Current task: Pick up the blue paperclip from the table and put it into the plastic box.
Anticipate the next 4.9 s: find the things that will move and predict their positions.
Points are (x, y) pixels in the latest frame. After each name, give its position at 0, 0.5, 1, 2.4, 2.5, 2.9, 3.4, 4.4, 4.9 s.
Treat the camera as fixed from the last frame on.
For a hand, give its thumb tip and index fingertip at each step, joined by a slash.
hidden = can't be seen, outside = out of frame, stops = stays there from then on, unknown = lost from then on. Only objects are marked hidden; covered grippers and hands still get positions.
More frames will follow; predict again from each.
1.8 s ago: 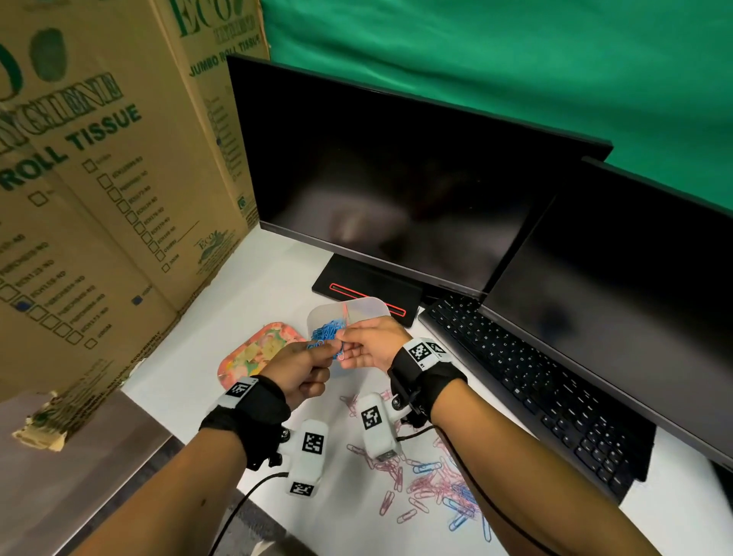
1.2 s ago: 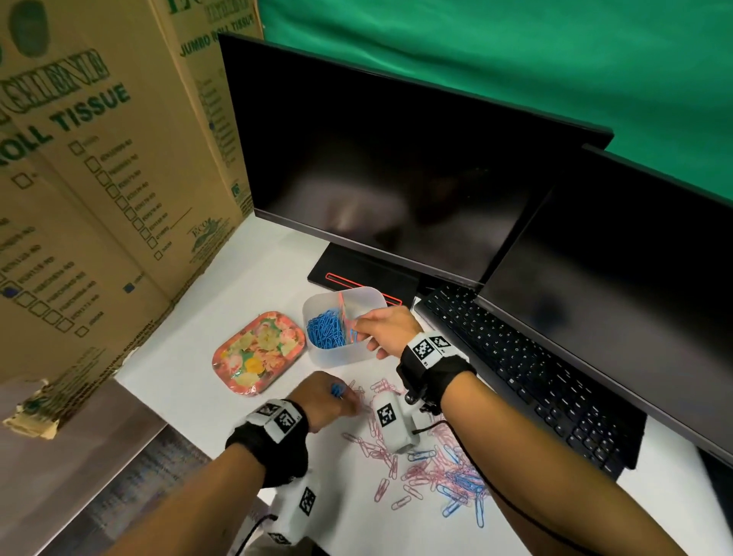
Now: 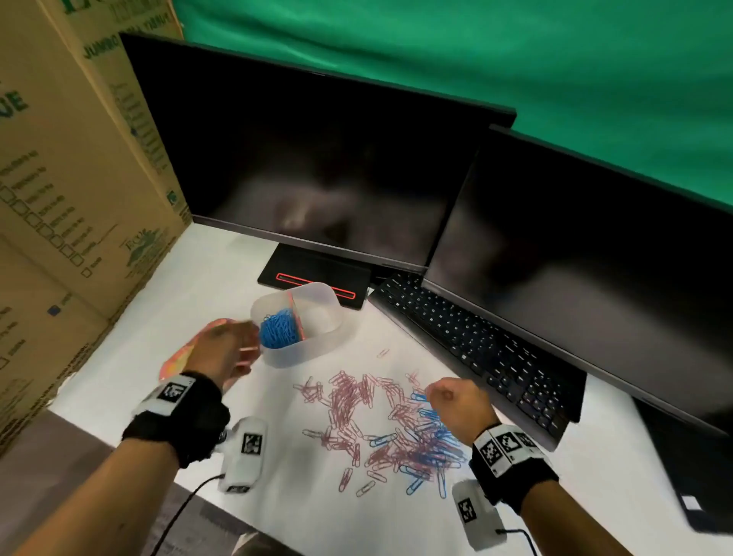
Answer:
left hand: (255, 328)/(263, 331) (370, 438)/(376, 431) (372, 419)/(378, 420) (400, 458)/(411, 462) (399, 457)/(414, 454) (397, 441)/(404, 445) (391, 404)/(403, 420) (412, 403)/(416, 407) (409, 397)/(417, 394)
right hand: (430, 389)/(425, 398) (440, 461)/(431, 451) (417, 486)/(417, 485) (480, 482)/(472, 466) (467, 482)/(465, 475) (451, 480)/(448, 475) (451, 484)/(439, 467) (457, 403)/(456, 402) (450, 410)/(443, 399)

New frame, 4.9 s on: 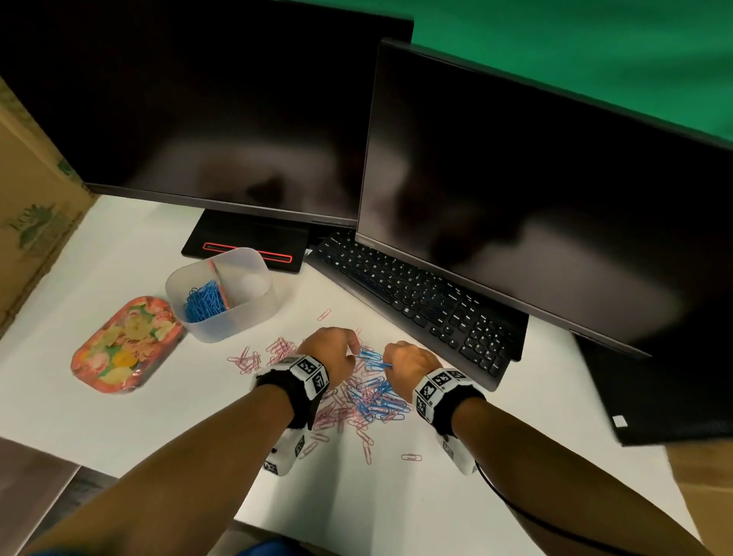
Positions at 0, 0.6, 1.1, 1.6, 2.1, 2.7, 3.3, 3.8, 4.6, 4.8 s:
bunch of blue paperclips: hidden (378, 356) (371, 334) (272, 317) (170, 293) hidden hidden hidden hidden hidden
bunch of blue paperclips: (376, 361) (404, 343) (406, 333) (319, 303) (191, 295) hidden hidden hidden hidden hidden
blue paperclip: hidden hidden hidden hidden hidden (356, 307) (353, 321) (351, 326) (429, 357) (434, 356)
left hand: (349, 357)/(358, 352) (369, 354)/(379, 352) (375, 337)/(372, 333) (274, 310)/(288, 302) (162, 270)/(173, 272) (259, 324)/(268, 324) (307, 356)/(319, 353) (309, 398)/(320, 393) (319, 362)/(340, 357) (321, 365)/(333, 363)
right hand: (393, 365)/(388, 354) (406, 350)/(407, 351) (403, 348)/(405, 344) (317, 314)/(312, 315) (184, 275)/(189, 277) (376, 305)/(365, 309) (367, 327)/(361, 327) (365, 332)/(358, 328) (429, 375)/(414, 374) (399, 384)/(400, 372)

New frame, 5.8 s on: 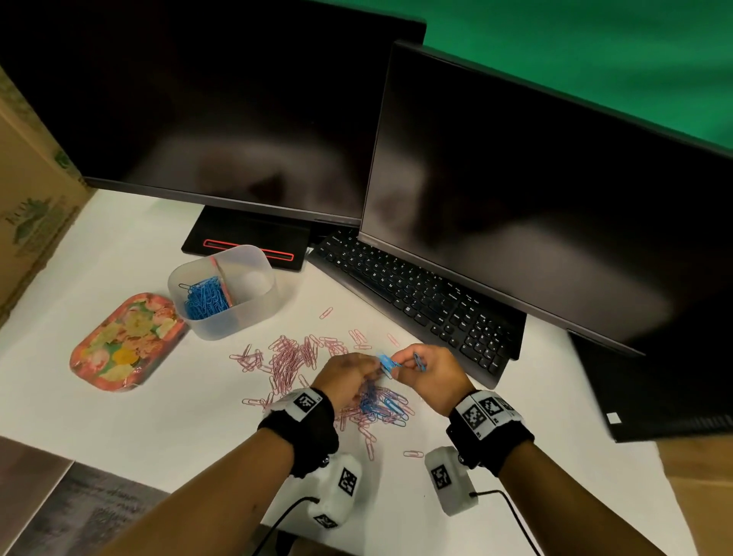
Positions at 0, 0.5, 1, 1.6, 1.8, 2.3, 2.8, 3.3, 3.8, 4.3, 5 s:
bunch of blue paperclips: (378, 365) (351, 361) (328, 377) (340, 366) (344, 362) (354, 353) (350, 354) (334, 350) (333, 367) (332, 386) (285, 362)
blue paperclip: hidden hidden (432, 356) (432, 356) (432, 356) (432, 356) (432, 356) (432, 356) (407, 379) hidden hidden
left hand: (378, 360)/(383, 368) (350, 339)/(371, 341) (324, 342)/(335, 361) (374, 371)/(371, 369) (371, 374)/(369, 371) (365, 370)/(365, 361) (360, 365)/(359, 362) (334, 361)/(344, 353) (335, 335)/(327, 356) (346, 345)/(335, 372) (297, 326)/(293, 351)
right hand: (390, 372)/(391, 366) (382, 337)/(369, 324) (400, 394)/(395, 393) (395, 371)/(392, 368) (407, 376)/(397, 361) (450, 374)/(433, 365) (439, 361)/(424, 373) (422, 372)/(408, 357) (413, 383)/(407, 381) (423, 473)/(422, 492) (371, 457)/(376, 454)

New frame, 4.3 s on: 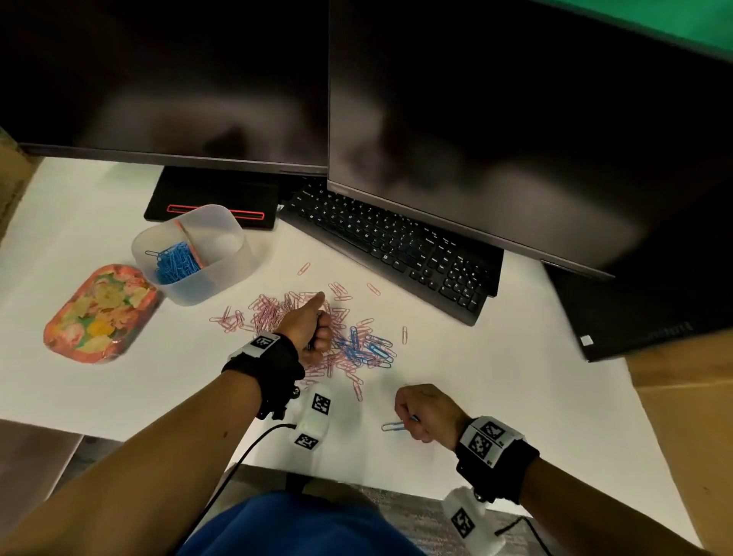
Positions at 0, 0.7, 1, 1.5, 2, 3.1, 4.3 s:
bunch of blue paperclips: (314, 336) (264, 316) (169, 260) hidden hidden hidden hidden
left hand: (324, 295)/(315, 321) (271, 280)/(270, 304) (152, 222)/(166, 241) (146, 210)/(155, 223) (331, 344)/(348, 337) (321, 313)/(332, 312) (331, 332)/(341, 340)
right hand: (409, 405)/(408, 421) (357, 396)/(363, 393) (212, 260)/(222, 275) (185, 227)/(183, 234) (397, 345)/(389, 338) (391, 340)/(384, 328) (392, 340)/(391, 340)

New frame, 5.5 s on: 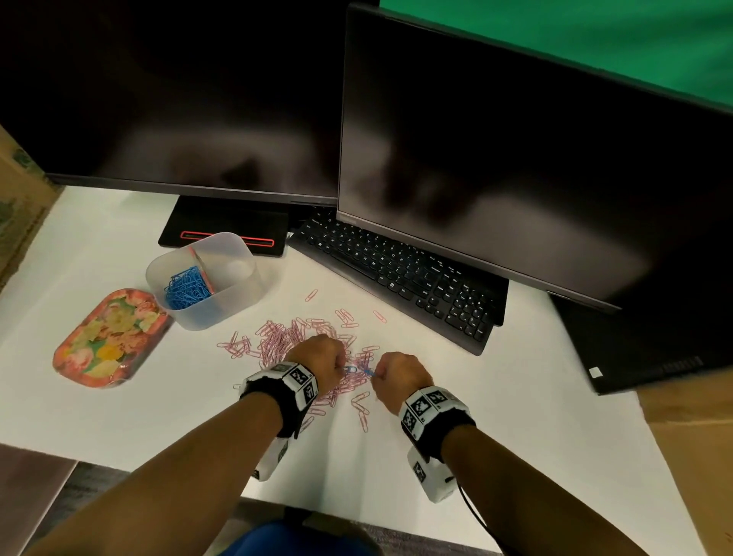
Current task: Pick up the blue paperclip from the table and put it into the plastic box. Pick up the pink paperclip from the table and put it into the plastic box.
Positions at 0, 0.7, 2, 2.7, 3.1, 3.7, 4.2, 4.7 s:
bunch of blue paperclips: (349, 369) (348, 352) (325, 347) (315, 357) (307, 352) (194, 286) hidden hidden
bunch of blue paperclips: (369, 371) (383, 346) hidden (387, 353) (304, 324) hidden hidden hidden
left hand: (341, 367)/(343, 365) (339, 356)/(352, 353) (328, 319)/(332, 338) (318, 322)/(334, 335) (299, 313)/(319, 314) (189, 244)/(197, 252) (214, 286)/(219, 276) (272, 373)/(260, 333)
right hand: (376, 373)/(379, 373) (391, 363)/(382, 352) (393, 393)/(390, 387) (399, 358)/(390, 350) (297, 328)/(293, 318) (387, 344)/(385, 335) (353, 345)/(368, 314) (320, 319)/(329, 288)

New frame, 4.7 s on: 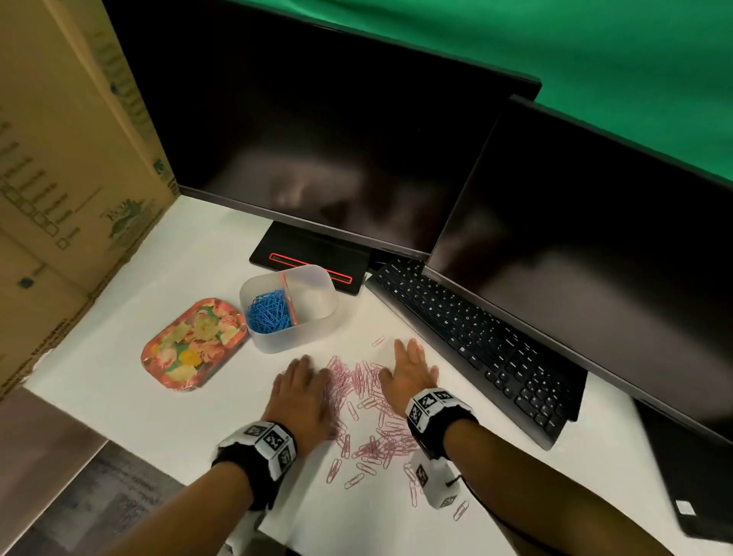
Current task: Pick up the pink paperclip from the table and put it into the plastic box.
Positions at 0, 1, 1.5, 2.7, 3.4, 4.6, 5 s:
pile of pink paperclips: (364, 413) (387, 427) (386, 431) (387, 436) (389, 429) (393, 443) (393, 443)
bunch of pink paperclips: hidden hidden hidden (387, 389) (341, 391) (359, 387) (346, 354)
left hand: (331, 415)/(324, 369) (353, 418)/(371, 371) (354, 479)/(353, 391) (386, 397)/(394, 378) (339, 367)/(353, 376) (353, 362)/(376, 371) (346, 338)/(362, 338)
right hand: (385, 369)/(398, 339) (467, 441)/(459, 397) (422, 468)/(426, 442) (414, 411)/(405, 401) (390, 417)/(405, 362) (373, 382)/(352, 372) (391, 356)/(371, 341)

